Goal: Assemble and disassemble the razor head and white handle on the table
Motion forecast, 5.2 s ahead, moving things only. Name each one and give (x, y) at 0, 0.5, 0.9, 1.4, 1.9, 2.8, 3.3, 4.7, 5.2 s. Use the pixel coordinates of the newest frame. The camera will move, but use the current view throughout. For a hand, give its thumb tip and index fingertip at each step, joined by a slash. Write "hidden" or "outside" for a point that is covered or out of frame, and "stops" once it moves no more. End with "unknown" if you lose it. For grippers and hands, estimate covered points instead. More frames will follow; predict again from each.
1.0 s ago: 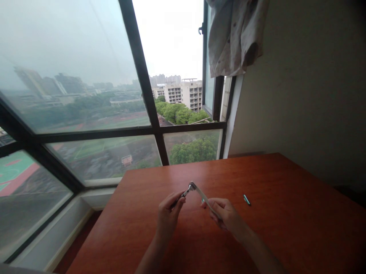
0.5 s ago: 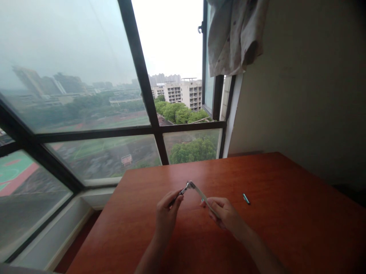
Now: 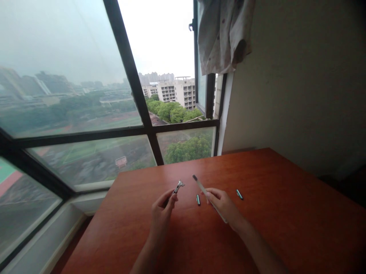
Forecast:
razor handle with chrome neck: (176, 191) (179, 191) (181, 194) (178, 192) (177, 191) (179, 192) (178, 192) (190, 201) (189, 202)
white toothbrush with dark bristles: (208, 196) (212, 188) (202, 193) (211, 187) (227, 189) (232, 190) (237, 200) stops
black and green razor cartridge: (198, 199) (198, 199) (198, 199) (198, 199) (198, 199) (198, 199) (198, 200) (200, 191) (200, 192)
left hand: (177, 196)/(177, 192) (180, 196)/(182, 195) (180, 195)/(186, 197) (177, 194)/(183, 195) (180, 195)/(182, 193) (181, 196)/(183, 194) (181, 196)/(184, 194) (193, 207)/(195, 199) (192, 206)/(195, 200)
right hand: (205, 192)/(202, 199) (212, 189)/(209, 189) (205, 194)/(199, 191) (214, 188)/(211, 189) (229, 192)/(230, 196) (234, 193)/(235, 195) (203, 204)/(200, 198) (208, 198)/(200, 185) (207, 198)/(199, 186)

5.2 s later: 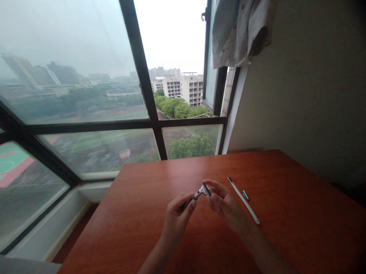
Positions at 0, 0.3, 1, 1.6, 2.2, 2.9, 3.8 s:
razor handle with chrome neck: (194, 198) (194, 197) (195, 197) (194, 198) (192, 193) (211, 196) (232, 188)
black and green razor cartridge: (207, 189) (206, 189) (206, 190) (205, 190) (202, 186) (212, 174) (226, 182)
left hand: (196, 203)/(199, 196) (197, 203)/(199, 195) (197, 203)/(200, 196) (197, 203)/(200, 202) (194, 199)/(196, 195) (200, 201)/(206, 210) (198, 202)/(202, 210)
right hand: (212, 195)/(204, 183) (212, 196)/(204, 184) (211, 197)/(204, 184) (209, 197)/(202, 185) (207, 193)/(202, 183) (207, 188)/(204, 189) (232, 192)/(232, 192)

